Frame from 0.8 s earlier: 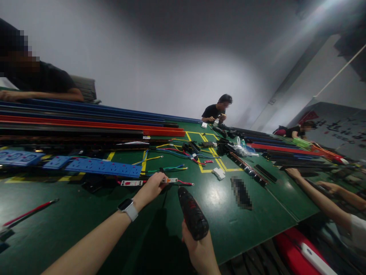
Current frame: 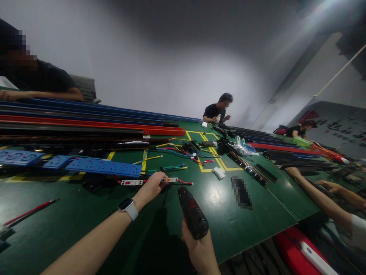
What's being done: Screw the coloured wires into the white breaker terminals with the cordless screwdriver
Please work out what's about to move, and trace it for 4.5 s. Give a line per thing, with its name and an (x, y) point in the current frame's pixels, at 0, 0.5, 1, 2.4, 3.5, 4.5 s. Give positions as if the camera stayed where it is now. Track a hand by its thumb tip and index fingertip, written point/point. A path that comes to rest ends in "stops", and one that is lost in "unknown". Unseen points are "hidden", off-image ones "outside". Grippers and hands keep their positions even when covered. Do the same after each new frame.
right hand: (184, 220)/(190, 202) (185, 220)/(189, 204) (184, 221)/(185, 213) (184, 219)/(187, 207) (183, 221)/(187, 206) (184, 221)/(184, 217)

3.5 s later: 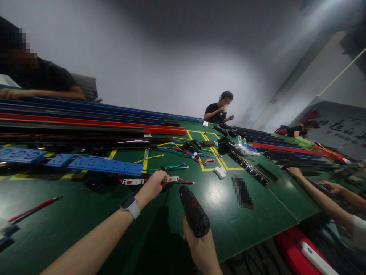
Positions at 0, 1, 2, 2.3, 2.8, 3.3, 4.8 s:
right hand: (185, 220)/(189, 205) (185, 220)/(186, 216) (185, 221)/(184, 219) (184, 221)/(185, 220) (186, 220)/(185, 217) stops

